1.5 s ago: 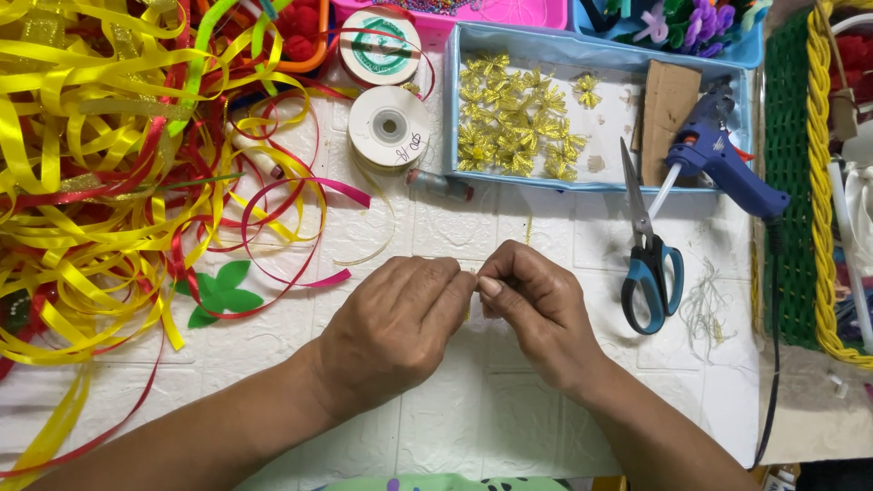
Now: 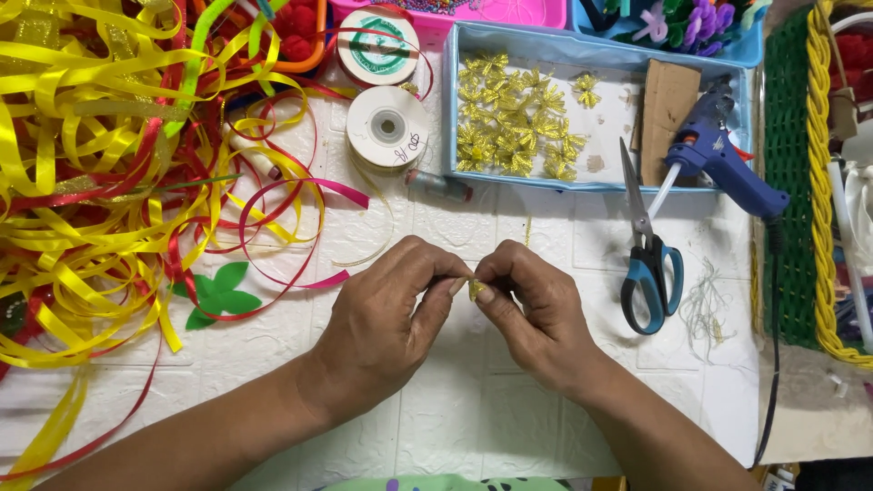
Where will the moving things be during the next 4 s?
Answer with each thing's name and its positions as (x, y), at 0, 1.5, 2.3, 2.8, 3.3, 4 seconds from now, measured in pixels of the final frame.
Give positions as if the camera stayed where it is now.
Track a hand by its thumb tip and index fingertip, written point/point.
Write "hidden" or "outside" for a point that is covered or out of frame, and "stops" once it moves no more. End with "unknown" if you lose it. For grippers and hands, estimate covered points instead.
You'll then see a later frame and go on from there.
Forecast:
small gold ribbon bow: (475, 289) (468, 283) (462, 277) (466, 275) (464, 272) (458, 284)
left hand: (454, 280)/(465, 275) (454, 273)/(458, 285) (451, 267)/(452, 273) (450, 271)/(444, 283) (446, 266)/(453, 282) (446, 282)/(437, 287)
right hand: (480, 286)/(479, 292) (487, 288)/(471, 295) (481, 286)/(461, 284) (490, 292)/(472, 304) (485, 291)/(464, 305) (470, 289)/(461, 283)

